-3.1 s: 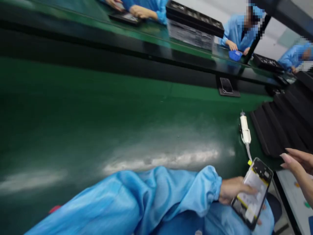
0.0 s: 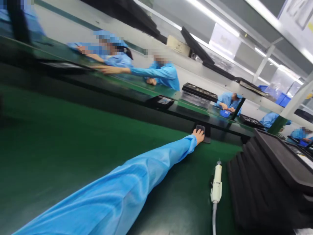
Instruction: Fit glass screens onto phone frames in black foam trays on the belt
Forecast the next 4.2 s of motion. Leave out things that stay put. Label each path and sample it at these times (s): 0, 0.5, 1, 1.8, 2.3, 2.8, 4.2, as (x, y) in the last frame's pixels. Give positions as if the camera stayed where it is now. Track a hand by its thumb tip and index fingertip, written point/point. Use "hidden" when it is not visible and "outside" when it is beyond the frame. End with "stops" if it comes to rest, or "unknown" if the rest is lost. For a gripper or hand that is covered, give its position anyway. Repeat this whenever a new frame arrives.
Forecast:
phone frame with glass screen: (200, 131) (182, 155) (127, 227) (102, 200) (102, 191) (87, 197) (37, 203)
black foam tray: (202, 133) (186, 159) outside outside outside (127, 232) hidden

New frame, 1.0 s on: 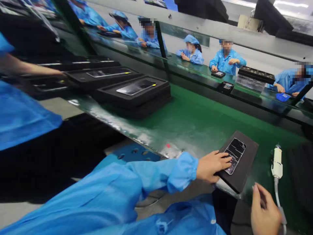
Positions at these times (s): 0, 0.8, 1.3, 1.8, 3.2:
phone frame with glass screen: (234, 155) (221, 138) (221, 134) (219, 135) (208, 132)
left hand: (221, 177)/(233, 164) (218, 134)/(225, 133) (217, 131)/(224, 128) (216, 130)/(222, 127) (205, 124)/(212, 126)

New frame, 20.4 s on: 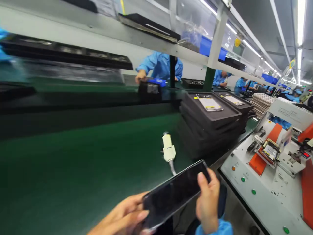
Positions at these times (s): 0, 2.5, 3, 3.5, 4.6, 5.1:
phone frame with glass screen: (175, 195) (146, 109) (161, 108) (130, 121) (103, 169) (103, 169)
phone frame with glass screen: hidden hidden hidden (6, 211) (156, 186) (179, 197)
black foam tray: hidden (151, 108) (158, 110) (118, 124) (87, 184) (87, 184)
right hand: (200, 176)/(201, 169) (142, 112)/(146, 113) (153, 114)/(158, 117) (107, 130)/(111, 132) (158, 161)/(172, 155) (186, 169)/(201, 157)

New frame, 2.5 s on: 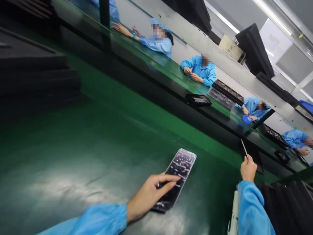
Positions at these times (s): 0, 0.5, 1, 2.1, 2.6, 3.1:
phone frame with glass screen: (245, 149) (248, 151) (229, 149) (210, 193) stops
phone frame with glass screen: hidden hidden (176, 180) outside outside hidden
black foam tray: (252, 155) (248, 153) (226, 150) (205, 211) stops
right hand: (246, 155)/(245, 155) (242, 152)/(245, 159) (219, 149)/(220, 152) outside outside unknown

